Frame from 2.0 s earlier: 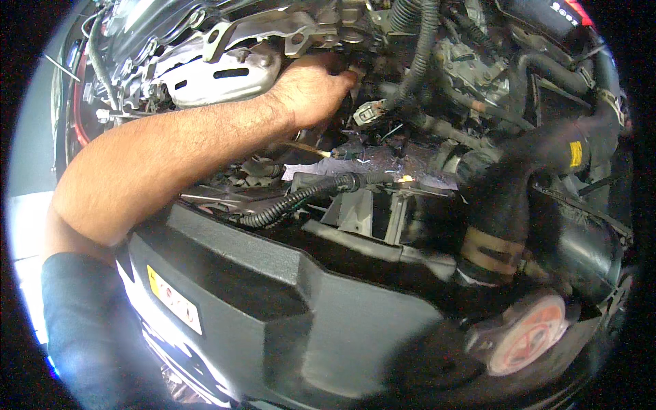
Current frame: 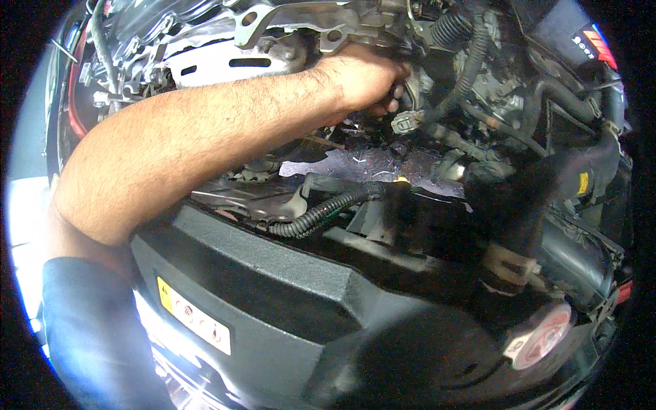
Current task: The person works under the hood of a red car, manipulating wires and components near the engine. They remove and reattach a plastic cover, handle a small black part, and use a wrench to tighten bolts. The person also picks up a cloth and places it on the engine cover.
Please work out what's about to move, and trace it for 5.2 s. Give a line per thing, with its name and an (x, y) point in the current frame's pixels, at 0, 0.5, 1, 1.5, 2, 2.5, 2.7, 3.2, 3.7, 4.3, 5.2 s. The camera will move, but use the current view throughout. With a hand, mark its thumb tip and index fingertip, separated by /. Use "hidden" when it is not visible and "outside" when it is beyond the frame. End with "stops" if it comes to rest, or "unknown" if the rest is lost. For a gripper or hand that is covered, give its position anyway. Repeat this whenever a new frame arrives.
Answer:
dark metal bracket: (411, 90) (411, 88) (409, 94) (407, 96) (410, 95) (405, 98) (401, 98) (392, 87) (382, 107) (334, 115) (348, 73)
left hand: (411, 72)/(402, 87) (410, 71)/(404, 84) (403, 77)/(402, 89) (401, 84)/(393, 97) (405, 82)/(398, 95) (400, 83)/(395, 92) (396, 87)/(392, 90) (364, 93)/(382, 76) (388, 114)/(376, 100) (316, 122)/(328, 101) (342, 89)/(343, 88)

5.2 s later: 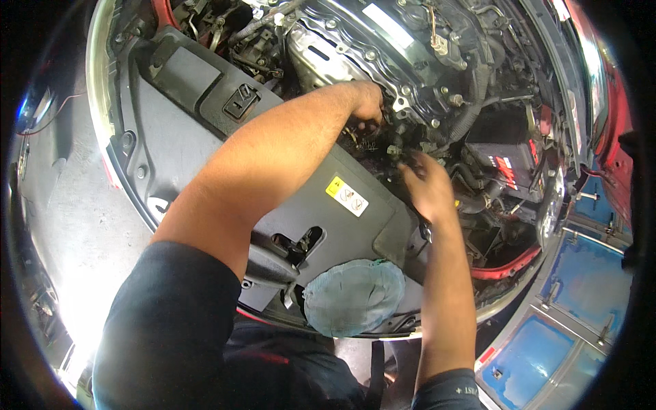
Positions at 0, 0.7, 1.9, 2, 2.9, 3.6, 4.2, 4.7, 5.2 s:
dark metal bracket: (383, 115) (390, 139) (398, 135) (398, 136) (402, 137) (392, 135) (385, 137) stops
left hand: (378, 121)/(374, 117) (385, 138)/(384, 131) (391, 132)/(387, 126) (390, 128)/(387, 127) (398, 128)/(398, 129) (383, 135)/(379, 129) (375, 139)/(368, 129) (372, 138)/(367, 132) (374, 142)/(370, 135)
right hand: (402, 166)/(414, 155) (389, 140)/(387, 141) (405, 133)/(410, 141) (403, 132)/(408, 140) (408, 134)/(413, 141) (398, 128)/(388, 127) (394, 125)/(384, 125) (393, 121)/(386, 122) (393, 126)/(387, 128)

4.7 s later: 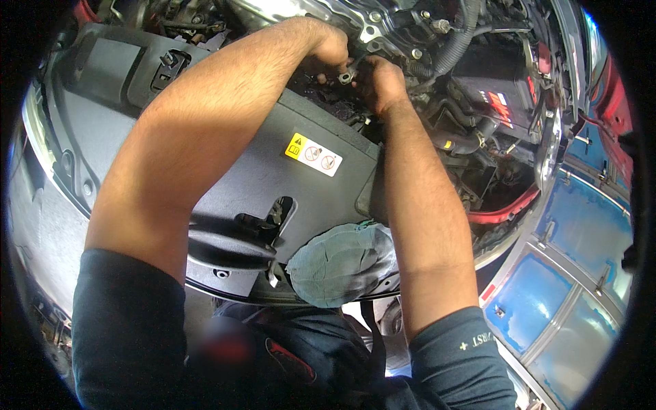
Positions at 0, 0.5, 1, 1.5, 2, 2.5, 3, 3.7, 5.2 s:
dark metal bracket: (354, 70) (355, 71) (362, 66) (363, 60) (362, 59) (365, 60) (363, 58) (358, 61) (474, 174)
left hand: (342, 78)/(334, 72) (344, 82)/(339, 75) (351, 68)/(339, 63) (358, 64)/(343, 48) (347, 60)/(340, 46) (309, 71)/(306, 55) (315, 67)/(311, 55) (323, 66)/(315, 51) (583, 48)/(576, 33)
right hand: (365, 56)/(356, 59) (366, 61)/(359, 65) (368, 59)/(369, 59) (367, 57)/(370, 57) (365, 54)/(369, 56) (370, 56)/(371, 59) (369, 57)/(370, 62) (364, 55)/(366, 57) (480, 173)/(472, 165)

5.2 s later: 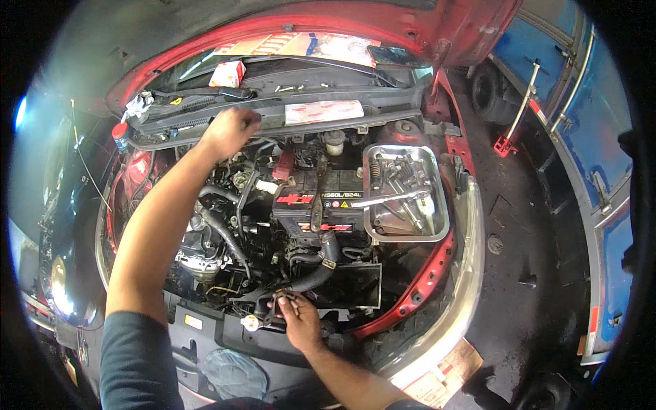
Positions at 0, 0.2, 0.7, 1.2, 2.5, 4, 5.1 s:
dark metal bracket: (279, 302) (278, 298) (281, 298) (286, 296) outside (365, 358) (323, 295)
left hand: (258, 126)/(255, 121) (298, 86)/(295, 81) (314, 81)/(303, 78) (320, 71)/(313, 75) (246, 257)/(248, 256) (233, 281)/(234, 277) (298, 80)/(292, 77)
right hand: (281, 299)/(273, 298) (284, 295)/(276, 294) (290, 292)/(281, 293) (290, 289)/(284, 288) outside (366, 357)/(363, 352) (325, 294)/(324, 287)

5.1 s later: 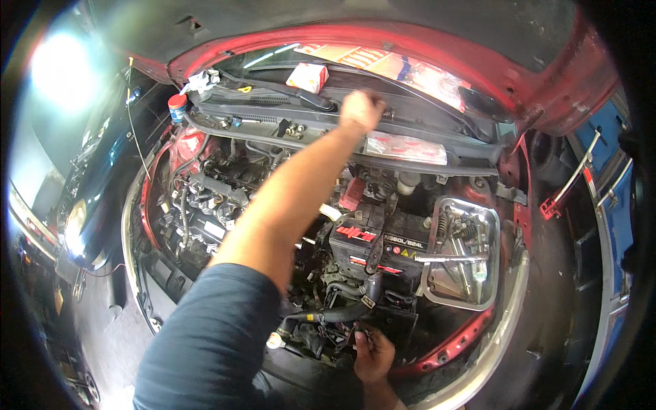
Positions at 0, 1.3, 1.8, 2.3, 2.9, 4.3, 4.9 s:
dark metal bracket: (356, 334) (346, 332) (346, 333) (351, 334) (344, 322) (328, 313) (324, 305)
left hand: (384, 104)/(377, 99) (292, 122)/(288, 128) (295, 129)/(292, 121) (283, 143)/(288, 134) (247, 305)/(247, 297) (241, 308)/(238, 296) (461, 220)/(461, 217)
right hand: (358, 334)/(359, 326) (347, 335)/(348, 328) (350, 333)/(349, 326) (354, 332)/(352, 326) (345, 322)/(344, 314) (335, 313)/(334, 301) (330, 310)/(331, 304)

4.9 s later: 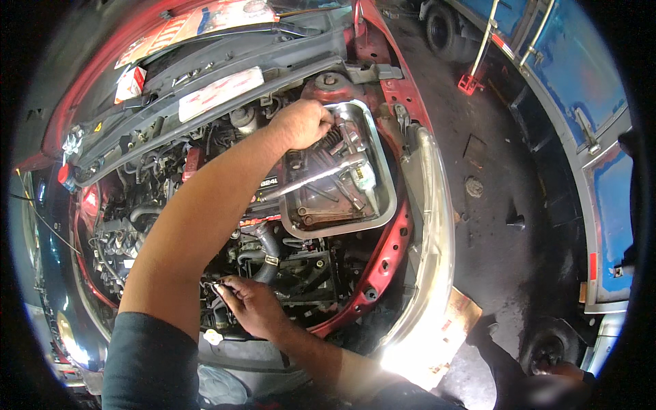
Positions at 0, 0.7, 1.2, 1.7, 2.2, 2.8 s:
dark metal bracket: (213, 288) (215, 289) (217, 284) (218, 285) (233, 275) (189, 391)
short metal bolt: hidden (321, 129) (318, 118) (304, 109) (203, 288) (167, 400)
left hand: (326, 130)/(328, 126) (319, 137)/(320, 127) (315, 121)/(331, 114) (299, 106)/(309, 103) (198, 295)/(194, 280) (169, 402)/(159, 394)
right hand: (220, 290)/(221, 283) (221, 291)/(220, 285) (222, 286)/(218, 279) (223, 285)/(221, 280) (231, 275)/(236, 276) (182, 388)/(181, 379)

